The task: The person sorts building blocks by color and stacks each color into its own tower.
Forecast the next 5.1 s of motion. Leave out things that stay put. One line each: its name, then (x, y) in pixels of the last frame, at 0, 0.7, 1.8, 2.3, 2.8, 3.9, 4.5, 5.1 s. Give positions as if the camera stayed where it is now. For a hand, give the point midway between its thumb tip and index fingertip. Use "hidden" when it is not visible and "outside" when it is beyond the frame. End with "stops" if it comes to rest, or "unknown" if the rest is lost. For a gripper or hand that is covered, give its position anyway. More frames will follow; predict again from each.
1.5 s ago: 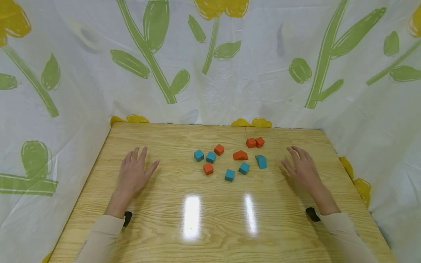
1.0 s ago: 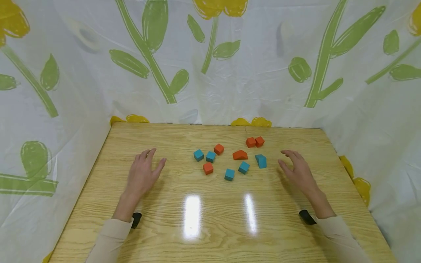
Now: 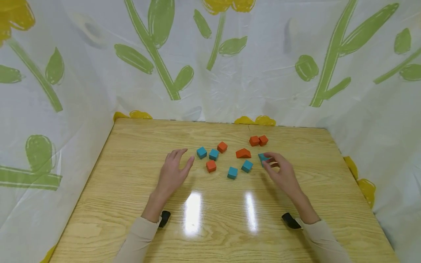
blue cube block: (233, 173) (233, 173) (232, 172) (230, 176) (221, 179) (202, 185) (194, 188) (195, 189)
left hand: (189, 155) (213, 161) (231, 172) (228, 177) (220, 181) (201, 188) (194, 191) (193, 191)
right hand: (263, 160) (248, 165) (233, 175) (229, 177) (221, 181) (201, 187) (193, 190) (206, 181)

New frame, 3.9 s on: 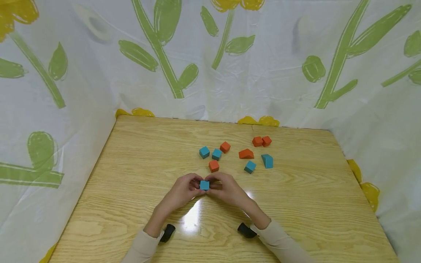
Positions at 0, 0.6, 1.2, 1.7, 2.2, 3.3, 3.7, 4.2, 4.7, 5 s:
blue cube block: (205, 186) (197, 188) stops
blue cube block: (250, 167) (250, 167) (250, 167) (250, 167) (250, 167) (247, 170) (239, 172) (225, 179) (214, 185) (209, 188)
left hand: (204, 188) (197, 191) stops
right hand: (204, 188) (196, 190) (209, 181) (224, 174) (243, 167) (247, 170) (238, 173) (224, 180) (212, 187) (207, 190)

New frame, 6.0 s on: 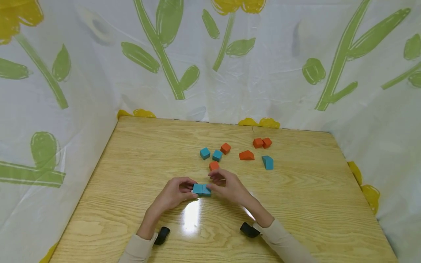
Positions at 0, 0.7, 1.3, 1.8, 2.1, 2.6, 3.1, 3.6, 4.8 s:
blue cube block: (217, 156) (217, 156) (217, 155) (221, 157) (221, 160) (214, 172) (205, 183) (200, 186) (198, 186)
right hand: (207, 181) (218, 156) (216, 156) (219, 158) (219, 161) (212, 173) (203, 184) (198, 188) (198, 175)

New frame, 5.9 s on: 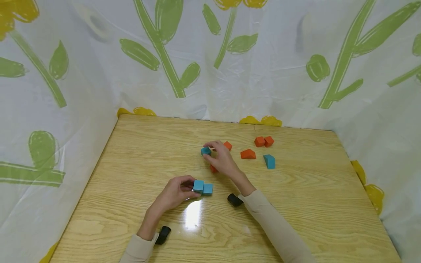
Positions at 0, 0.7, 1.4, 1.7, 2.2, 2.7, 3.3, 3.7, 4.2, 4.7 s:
blue cube block: (206, 152) (206, 153) (207, 156) (209, 161) (211, 172) (211, 182) (208, 185) stops
right hand: (202, 152) (202, 153) (204, 157) (206, 163) (208, 174) (209, 183) (205, 188) (205, 188) (219, 180) (240, 171)

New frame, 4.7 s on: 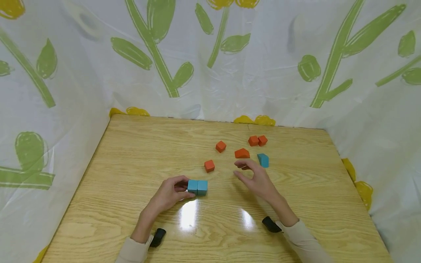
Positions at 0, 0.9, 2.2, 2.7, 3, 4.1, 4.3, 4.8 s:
blue triangular roof block: (263, 160) (263, 160) (250, 163) (232, 167) (220, 171) (197, 185) stops
right hand: (234, 170) (259, 160) (249, 165) (232, 170) (220, 174) (195, 188) (194, 188) (200, 175)

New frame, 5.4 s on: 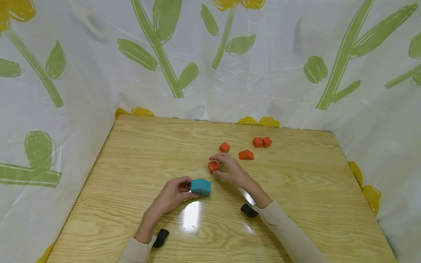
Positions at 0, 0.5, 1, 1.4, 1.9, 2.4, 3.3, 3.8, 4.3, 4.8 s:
red cube block: (213, 167) (215, 168) (228, 173) (239, 179) (251, 180) (254, 182) stops
left hand: (196, 192) (195, 192) (196, 192) (196, 192) (196, 192) (196, 191) (230, 183) (248, 189) (253, 188) (252, 183)
right hand: (210, 167) (211, 169) (224, 175) (237, 181) (248, 183) (251, 183) (259, 178) (264, 170) (264, 160) (264, 149)

